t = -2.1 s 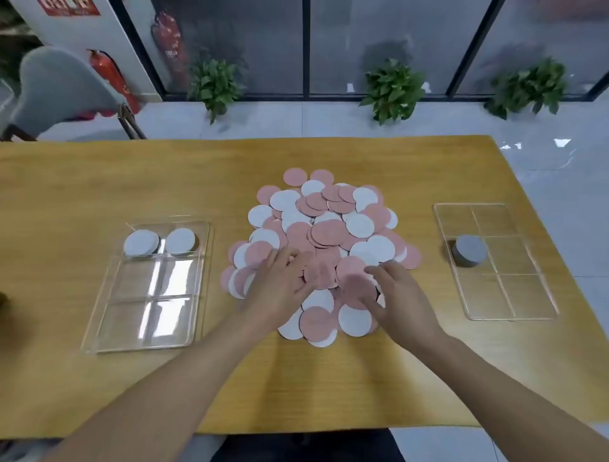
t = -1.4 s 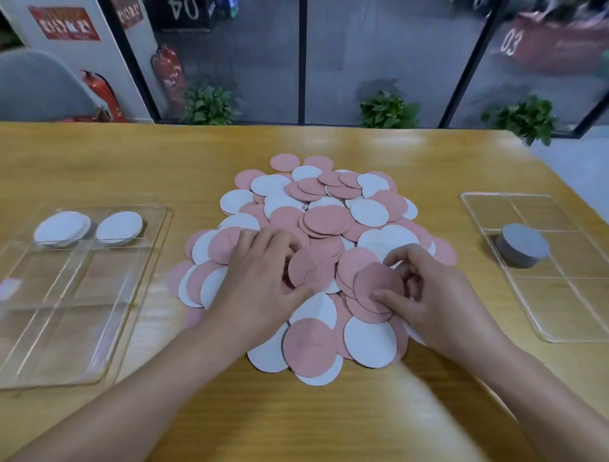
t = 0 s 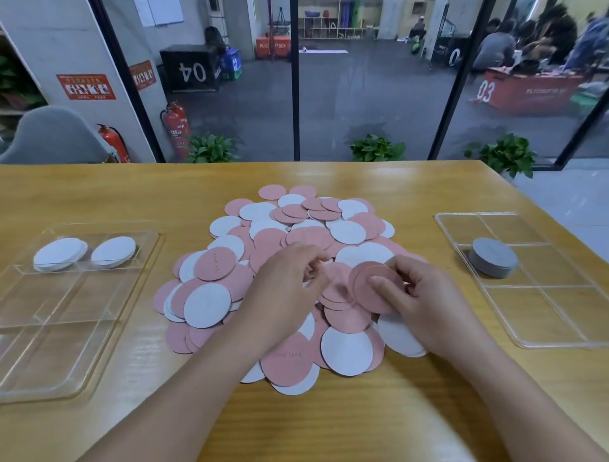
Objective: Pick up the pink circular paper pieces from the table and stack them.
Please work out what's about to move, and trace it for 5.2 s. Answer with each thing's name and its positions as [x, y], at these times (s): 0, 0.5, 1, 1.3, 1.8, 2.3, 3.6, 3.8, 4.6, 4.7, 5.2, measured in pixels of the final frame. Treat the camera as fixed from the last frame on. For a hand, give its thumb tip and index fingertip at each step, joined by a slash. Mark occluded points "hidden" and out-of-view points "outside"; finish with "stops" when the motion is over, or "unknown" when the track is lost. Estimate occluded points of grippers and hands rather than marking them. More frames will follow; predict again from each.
stack of pink paper circles: [377, 287] [378, 291] [380, 295] [374, 296] [375, 295] [372, 297] [382, 297] [378, 299] [363, 307] [362, 308] [339, 319]
pink paper circle with writing: hidden [316, 293] [307, 281] [329, 291] hidden hidden hidden hidden hidden hidden hidden
pink paper circle with writing: hidden hidden hidden hidden hidden hidden hidden [341, 312] [310, 311] [315, 317] hidden
left hand: [325, 273]/[331, 260] [309, 277]/[311, 279] [298, 272]/[300, 261] [308, 283]/[315, 281] [318, 290]/[324, 279] [329, 301]/[330, 272] [336, 308]/[343, 278] [349, 325]/[347, 289] [290, 309]/[296, 286] [296, 314]/[304, 300] [292, 333]/[293, 309]
right hand: [378, 283]/[394, 297] [378, 282]/[390, 294] [381, 286]/[389, 298] [379, 289]/[385, 297] [379, 296]/[383, 298] [373, 306]/[388, 310] [378, 304]/[388, 306] [373, 310]/[392, 314] [361, 315]/[366, 314] [360, 316]/[365, 312] [343, 329]/[342, 322]

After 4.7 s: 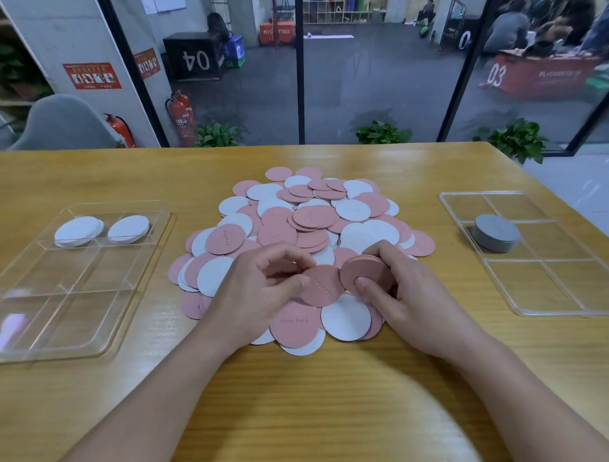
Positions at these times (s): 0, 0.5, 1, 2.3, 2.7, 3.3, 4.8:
stack of pink paper circles: [365, 275] [345, 285] [346, 283] [334, 270] [340, 270] [339, 265] [337, 271]
left hand: [303, 282]/[310, 268] [300, 299]/[300, 276] [294, 333]/[292, 286] [286, 248]/[277, 230] [278, 247]/[273, 236] [301, 265]/[317, 264] [278, 256]/[282, 243]
right hand: [363, 283]/[368, 279] [348, 295]/[346, 289] [347, 295]/[352, 292] [331, 280]/[347, 280] [338, 277]/[350, 276] [340, 274]/[337, 257] [337, 280]/[339, 272]

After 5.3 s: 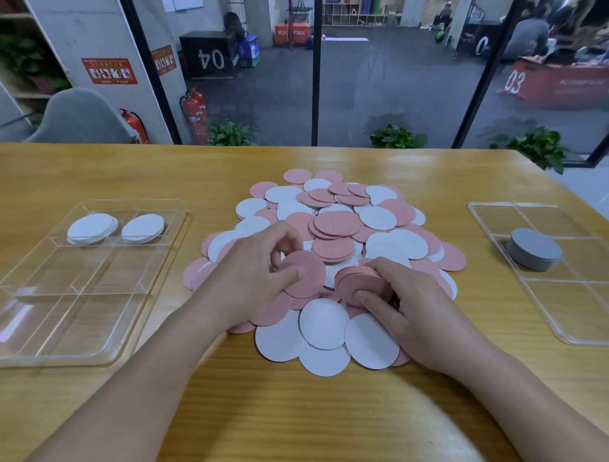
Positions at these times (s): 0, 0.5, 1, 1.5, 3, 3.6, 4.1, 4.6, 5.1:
stack of pink paper circles: [362, 285] [359, 287] [354, 287] [352, 419] [355, 413] stops
stack of pink paper circles: hidden hidden hidden hidden [329, 275] [349, 276] [355, 282] stops
pink paper circle with writing: [240, 255] [240, 255] [240, 255] [240, 255] [281, 242] [316, 275] hidden hidden hidden
left hand: [303, 269]/[299, 253] [323, 280]/[345, 276] [333, 286]/[336, 280] [280, 312]/[283, 320] [273, 241]/[274, 227] [297, 256]/[308, 268] [326, 231]/[341, 228] [340, 252]/[342, 262] [309, 258]/[304, 240]
right hand: [363, 296]/[371, 296] [361, 298]/[357, 288] [369, 283]/[366, 267] [362, 401]/[368, 406] [340, 272]/[339, 270] [351, 281]/[349, 250] [362, 286]/[371, 287] [360, 290]/[379, 295] [357, 295]/[370, 299]

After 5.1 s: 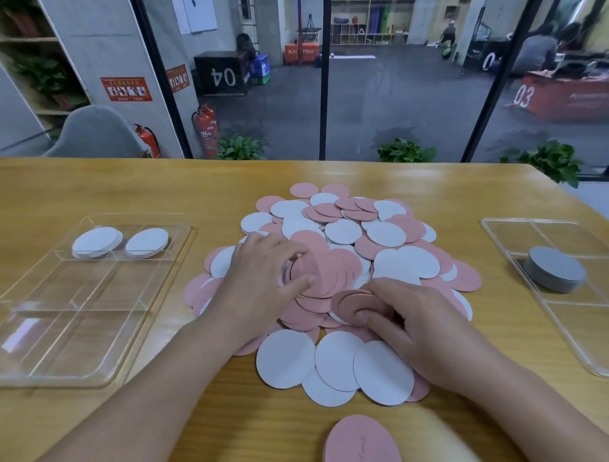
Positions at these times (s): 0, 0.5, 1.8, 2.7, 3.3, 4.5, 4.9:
left hand: [314, 276]/[309, 257] [323, 292]/[327, 291] [327, 295]/[346, 293] [308, 276]/[302, 265] [305, 277]/[318, 273] [322, 290]/[338, 298] [321, 299]/[319, 270]
right hand: [364, 317]/[379, 322] [368, 307]/[361, 296] [365, 313]/[361, 307] [365, 316]/[375, 319] [360, 320]/[372, 325] [358, 321]/[357, 315] [361, 320]/[375, 323]

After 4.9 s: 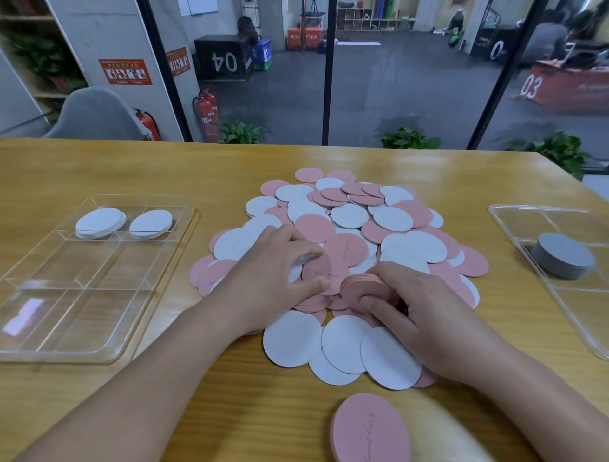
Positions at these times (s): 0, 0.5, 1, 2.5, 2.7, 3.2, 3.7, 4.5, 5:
left hand: [328, 282]/[326, 253] [315, 258]/[321, 256] [320, 265]/[343, 258] [306, 304]/[321, 268] [315, 309]/[325, 266] [321, 260]/[301, 255] [312, 262]/[320, 254] [336, 299]/[332, 267] [290, 231]/[296, 241]

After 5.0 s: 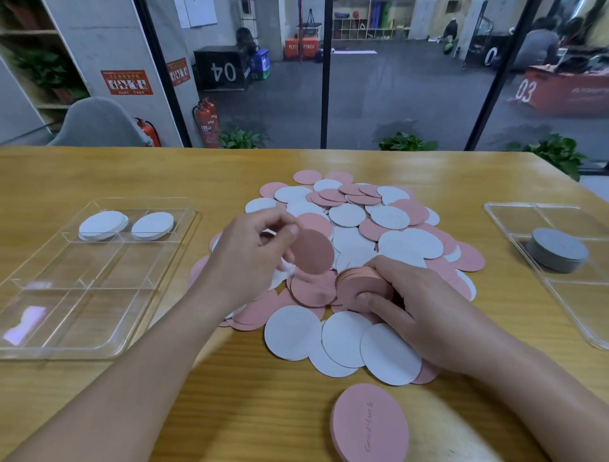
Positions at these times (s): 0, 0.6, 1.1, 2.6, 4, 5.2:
stack of pink paper circles: [363, 288] [368, 280] [364, 283] [359, 287] [366, 394] [368, 410]
left hand: [289, 228]/[296, 237] [312, 258]/[318, 256] [325, 269]/[335, 271] [321, 270]/[339, 271] [322, 276]/[325, 274] [337, 286]/[311, 276]
right hand: [367, 298]/[377, 299] [370, 288]/[390, 295] [366, 294]/[369, 265] [360, 301]/[364, 290] [383, 397]/[387, 390] [347, 286]/[354, 280]

